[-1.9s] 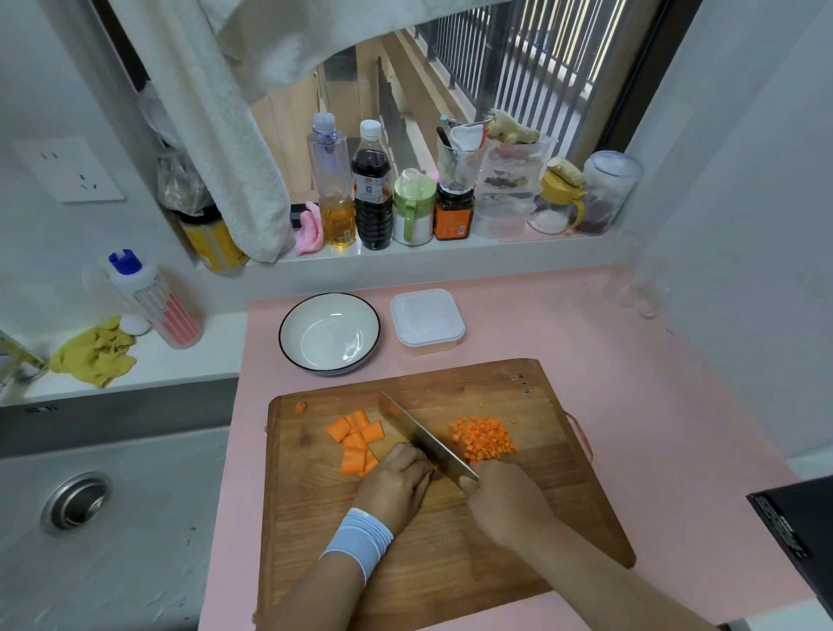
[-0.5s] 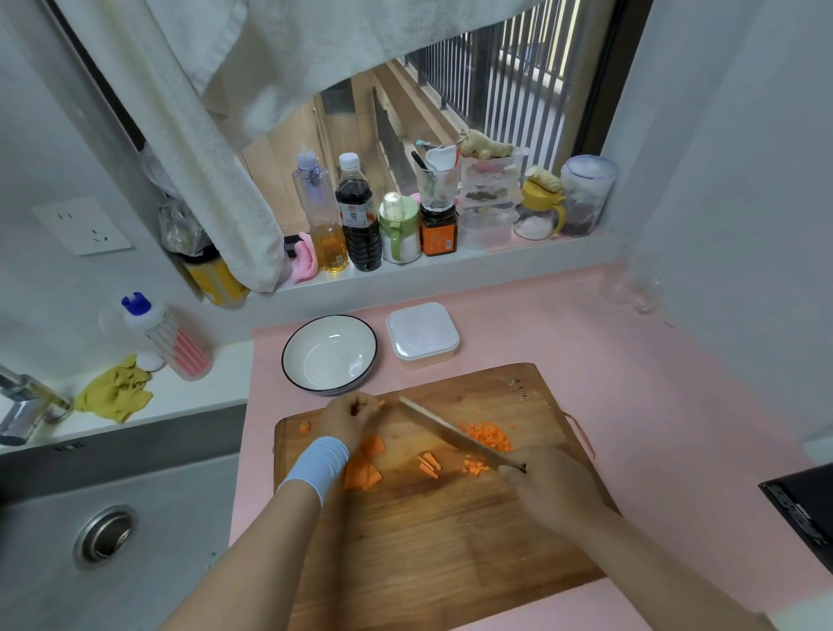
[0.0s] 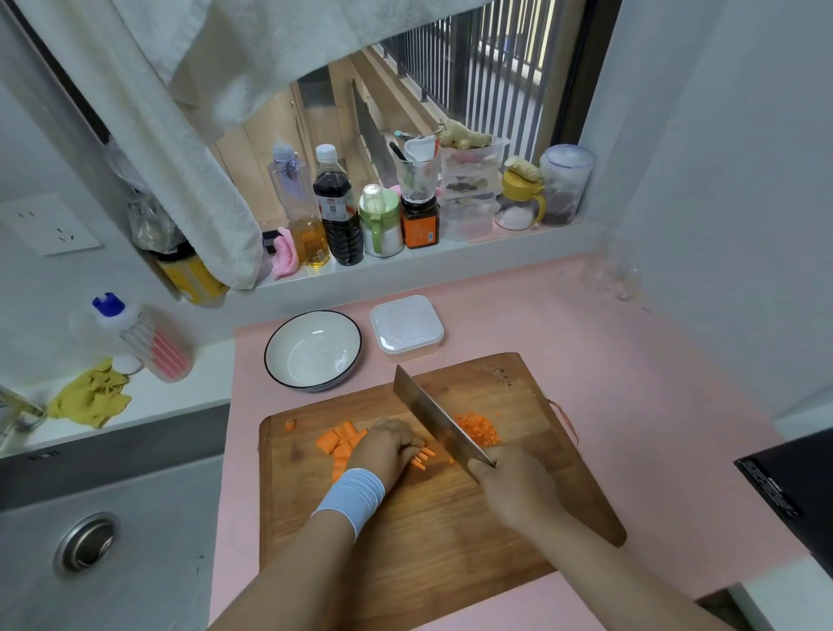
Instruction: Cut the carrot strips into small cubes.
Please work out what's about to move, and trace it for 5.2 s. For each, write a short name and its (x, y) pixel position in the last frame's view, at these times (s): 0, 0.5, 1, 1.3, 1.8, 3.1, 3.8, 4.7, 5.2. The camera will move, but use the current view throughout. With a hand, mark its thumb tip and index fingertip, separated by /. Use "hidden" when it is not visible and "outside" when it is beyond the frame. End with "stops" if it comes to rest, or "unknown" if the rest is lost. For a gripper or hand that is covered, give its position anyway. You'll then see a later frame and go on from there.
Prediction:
cleaver with black handle: (445, 427) (442, 422) (432, 443) (423, 440) (424, 441) (416, 458) (411, 458) (405, 455) (409, 466)
bunch of carrot strips: (422, 457) (414, 461) (407, 465) (405, 466) (404, 469) (403, 468) (403, 468) (400, 469) (400, 479)
left hand: (419, 444)/(427, 443) (421, 461)/(420, 440) (380, 473)/(394, 452) (392, 464)/(401, 444) (402, 484)/(406, 458) (407, 482)/(410, 482) stops
right hand: (473, 458)/(478, 482) (470, 456)/(471, 476) (458, 470)/(456, 491) (445, 468)/(443, 492) (450, 475)/(445, 501) (439, 493)/(434, 512) (435, 494)/(430, 507) (430, 488)/(427, 509) (432, 503)/(429, 510)

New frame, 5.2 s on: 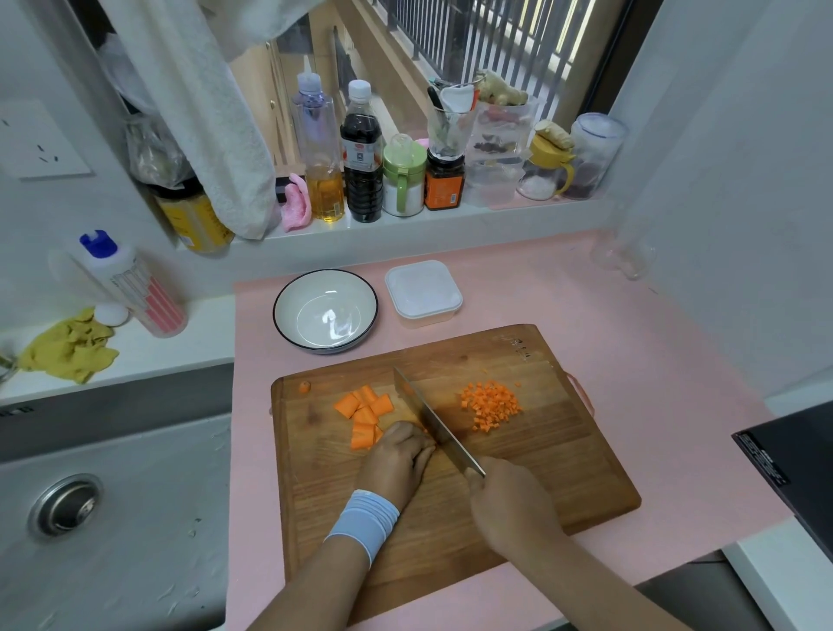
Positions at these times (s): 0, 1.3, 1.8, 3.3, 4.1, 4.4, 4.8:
cleaver with black handle: (442, 431) (437, 422) (437, 430) (519, 416) (466, 386) (436, 395) (448, 395)
carrot slice: hidden hidden hidden hidden hidden (385, 408) (424, 422)
left hand: (432, 448)/(435, 448) (429, 448)/(431, 447) (428, 447)/(432, 448) (488, 394)/(511, 399) (376, 396)/(387, 384) (383, 405)/(388, 386) (424, 421)/(430, 424)
right hand: (469, 468)/(463, 475) (466, 459)/(460, 472) (464, 464)/(460, 478) (568, 429)/(561, 428) (504, 408)/(506, 427) (469, 420)/(477, 446) (478, 426)/(472, 441)

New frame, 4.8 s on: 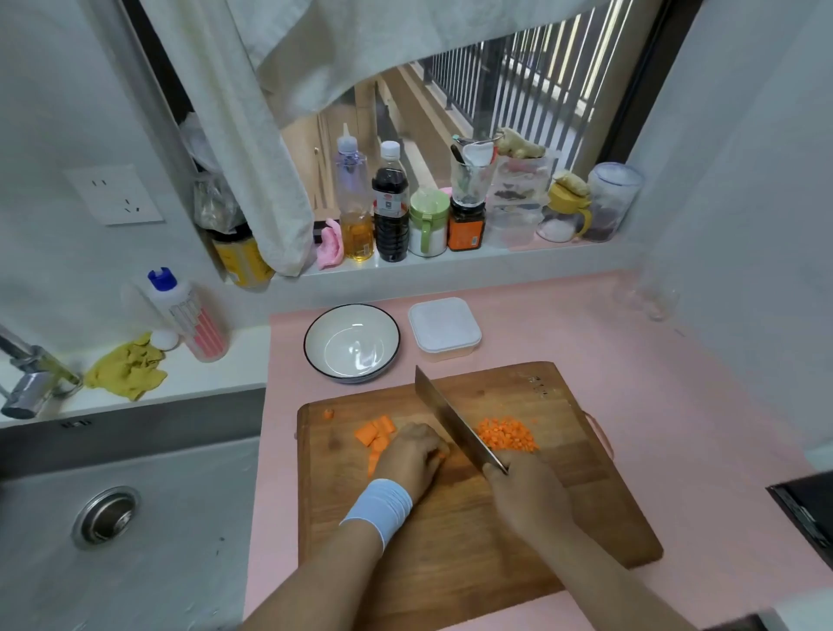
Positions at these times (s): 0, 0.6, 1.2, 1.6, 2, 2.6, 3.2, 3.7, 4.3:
cleaver with black handle: (462, 428) (475, 455) (471, 465) (487, 454) (476, 462) (505, 436) (509, 439) (512, 438) (477, 467)
carrot slice: (440, 454) (457, 466) (466, 460) (469, 464) (466, 458) stops
left hand: (439, 453)/(445, 456) (437, 472)/(454, 468) (459, 471)/(467, 462) (459, 472)/(466, 467) (456, 476)/(470, 465) (458, 474)/(467, 469) stops
right hand: (490, 460)/(484, 475) (512, 480)/(500, 494) (506, 486)/(489, 456) (520, 470)/(508, 471) (514, 477)/(499, 466) (537, 466)/(525, 476) (536, 469)/(532, 498) (540, 465)/(540, 496) (516, 485)/(499, 462)

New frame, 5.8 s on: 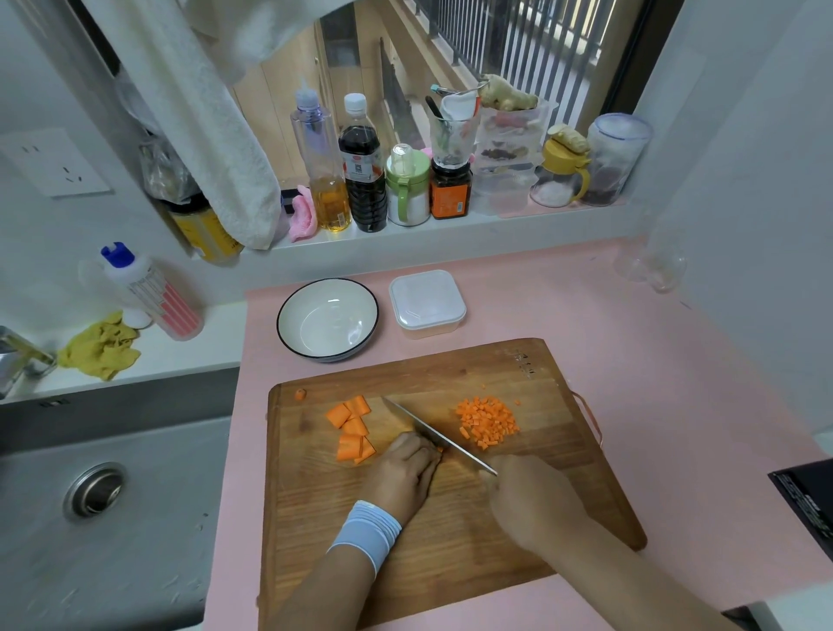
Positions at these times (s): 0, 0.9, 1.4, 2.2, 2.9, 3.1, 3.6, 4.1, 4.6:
cleaver with black handle: (448, 441) (450, 445) (438, 435) (444, 447) (437, 435) (448, 430) (439, 475) (434, 474) (476, 458)
carrot slice: (442, 450) hidden hidden hidden hidden (432, 456) (430, 452) (414, 429) (418, 419)
left hand: (437, 454)/(438, 456) (437, 455)/(439, 455) (434, 454)/(434, 459) (435, 457)/(435, 459) (431, 458)/(435, 457) (420, 454)/(428, 455) (427, 438)/(425, 429) (412, 431)/(418, 427) (411, 417)/(419, 413)
right hand: (486, 469)/(486, 482) (485, 473)/(493, 498) (469, 460)/(475, 480) (478, 475)/(484, 491) (467, 459)/(481, 485) (482, 455)/(494, 481) (525, 488)/(505, 487) (517, 485)/(498, 485) (526, 472)/(502, 462)

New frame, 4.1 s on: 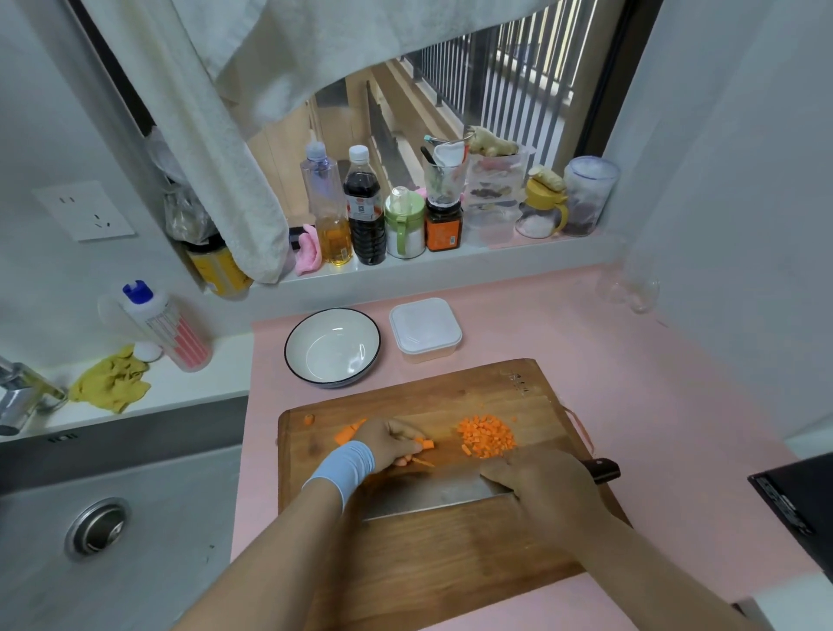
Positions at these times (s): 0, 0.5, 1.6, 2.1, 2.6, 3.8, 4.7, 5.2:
cleaver with black handle: (442, 488) (481, 471) (462, 437) (461, 448) (450, 453) (446, 453) (443, 454) (440, 458)
carrot slice: (420, 448) (423, 437) (431, 467) stops
left hand: (419, 449)/(424, 445) (417, 437)/(425, 432) (410, 476)/(409, 477) (437, 471)/(435, 453) (431, 488)/(433, 475) stops
right hand: (520, 494)/(503, 495) (527, 481)/(505, 474) (495, 470)/(491, 489) (493, 479)/(490, 501) (479, 489)/(478, 515) (474, 489)/(464, 497) (465, 490)/(461, 506) (467, 493)/(462, 498)

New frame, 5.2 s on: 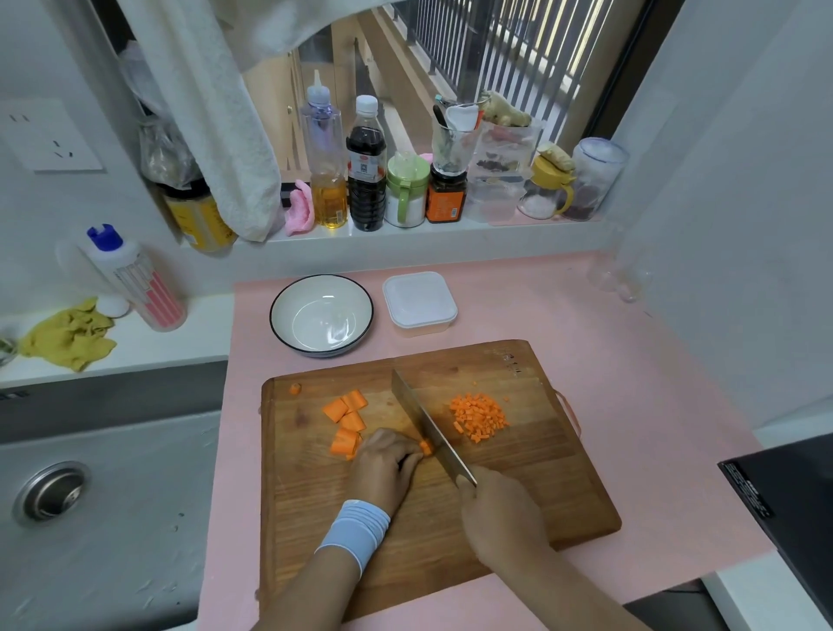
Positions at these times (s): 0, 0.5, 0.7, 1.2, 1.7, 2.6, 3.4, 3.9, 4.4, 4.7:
cleaver with black handle: (436, 435) (437, 451) (435, 448) (434, 426) (474, 400) (477, 411) (437, 415) (440, 400) (455, 417) (451, 415)
carrot slice: (426, 448) (427, 442) (426, 442) (421, 453) (461, 431) (461, 431) hidden hidden hidden hidden
carrot slice: (344, 442) (344, 442) (344, 442) (344, 442) (344, 442) hidden (338, 439) (372, 409) (422, 437) (425, 435)
left hand: (420, 458)/(422, 457) (419, 459)/(421, 457) (419, 460)/(420, 457) (422, 461)/(421, 456) (432, 417)/(439, 414) (367, 389)/(383, 373) (350, 438)/(341, 425) (378, 413)/(381, 414) (413, 448)/(414, 437) (419, 450)/(418, 441)
right hand: (463, 471)/(456, 476) (467, 490)/(459, 491) (465, 486)/(456, 489) (459, 459)/(454, 483) (505, 428)/(502, 447) (512, 439)/(508, 451) (462, 440)/(476, 468) (463, 425)/(473, 455) (480, 444)/(485, 475) (478, 441)/(481, 471)

